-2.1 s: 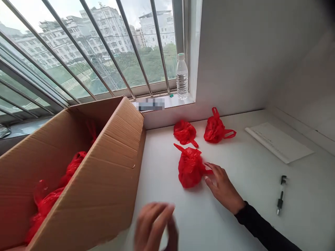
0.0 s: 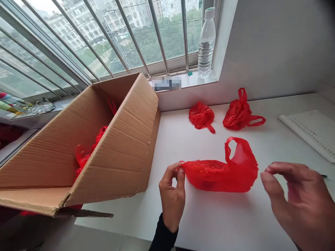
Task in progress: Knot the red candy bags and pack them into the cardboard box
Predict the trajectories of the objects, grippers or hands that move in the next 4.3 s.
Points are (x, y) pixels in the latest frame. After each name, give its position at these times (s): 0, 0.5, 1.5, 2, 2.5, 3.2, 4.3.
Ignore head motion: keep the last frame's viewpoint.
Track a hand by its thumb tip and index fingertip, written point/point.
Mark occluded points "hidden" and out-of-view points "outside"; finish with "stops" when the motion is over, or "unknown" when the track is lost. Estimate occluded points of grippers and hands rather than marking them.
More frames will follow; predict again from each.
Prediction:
red plastic candy bag: (222, 173) (214, 172) (210, 169) (210, 168) (211, 170) stops
left hand: (182, 169)/(185, 166) (199, 176)/(194, 177) (184, 177)/(190, 177) (187, 176)/(184, 160) (194, 179)/(193, 163) (193, 180)/(191, 168) (197, 180)/(194, 166)
right hand: (263, 172)/(268, 165) (220, 186)/(210, 186) (214, 169)/(209, 167) (211, 168)/(204, 167) (217, 178)/(207, 165) (215, 174)/(210, 173) unknown

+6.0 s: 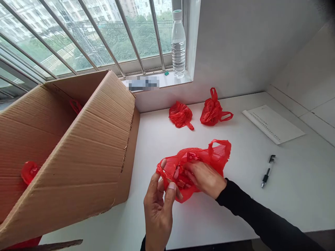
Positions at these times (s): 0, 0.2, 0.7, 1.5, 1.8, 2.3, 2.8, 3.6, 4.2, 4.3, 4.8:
red plastic candy bag: (191, 171) (189, 170) (189, 170) (190, 172) (189, 171) (190, 172) (188, 174) (191, 173) (205, 181) (211, 186) (210, 188)
left hand: (172, 182)/(168, 168) (173, 182)/(169, 170) (173, 180)/(169, 166) (174, 179)/(170, 164) (173, 181)/(168, 166) (174, 180)/(170, 167) (173, 181)/(169, 168) (172, 182)/(168, 166) (173, 193)/(164, 176) (170, 194)/(160, 176) (226, 194)/(214, 182)
right hand: (189, 172)/(185, 175) (186, 166)/(186, 169) (186, 175)/(184, 174) (190, 172)/(188, 169) (188, 178)/(189, 181) (191, 184)/(192, 187) (187, 171)/(183, 170) (195, 172)/(187, 172) (245, 161)/(240, 153) (252, 163)/(244, 155) (215, 196)/(199, 193)

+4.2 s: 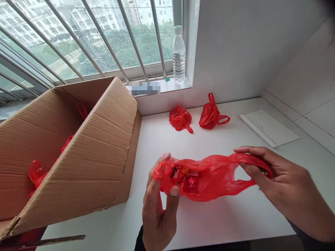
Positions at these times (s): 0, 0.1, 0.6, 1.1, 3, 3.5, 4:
red plastic candy bag: (202, 178) (206, 180) (205, 183) (195, 187) (199, 191) (190, 190) outside
left hand: (172, 188)/(164, 170) (170, 187)/(161, 170) (220, 189)/(209, 178) (186, 160)/(195, 164) (192, 192)/(188, 172) (173, 192)/(178, 185) unknown
right hand: (238, 161)/(234, 153) (242, 161)/(237, 155) (208, 188)/(194, 184) (207, 178)/(199, 180) unknown

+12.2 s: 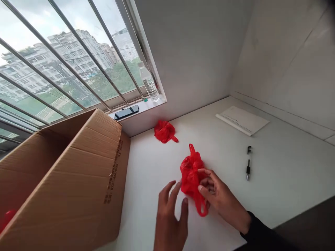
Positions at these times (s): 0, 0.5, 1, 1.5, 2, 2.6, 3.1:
red plastic candy bag: (193, 176) (192, 194) (193, 194) (187, 198) (185, 199) (184, 204) (178, 208)
left hand: (180, 196)/(178, 180) (183, 200)/(186, 201) (190, 209)/(189, 198) (173, 199)/(169, 194) (165, 210)/(163, 210) (167, 211)/(158, 198) (149, 207)/(145, 205)
right hand: (200, 182)/(197, 171) (206, 189)/(204, 191) (202, 197)/(201, 193) (201, 192)/(200, 180) (211, 191)/(209, 182) (211, 193)/(208, 193) (215, 185)/(214, 184)

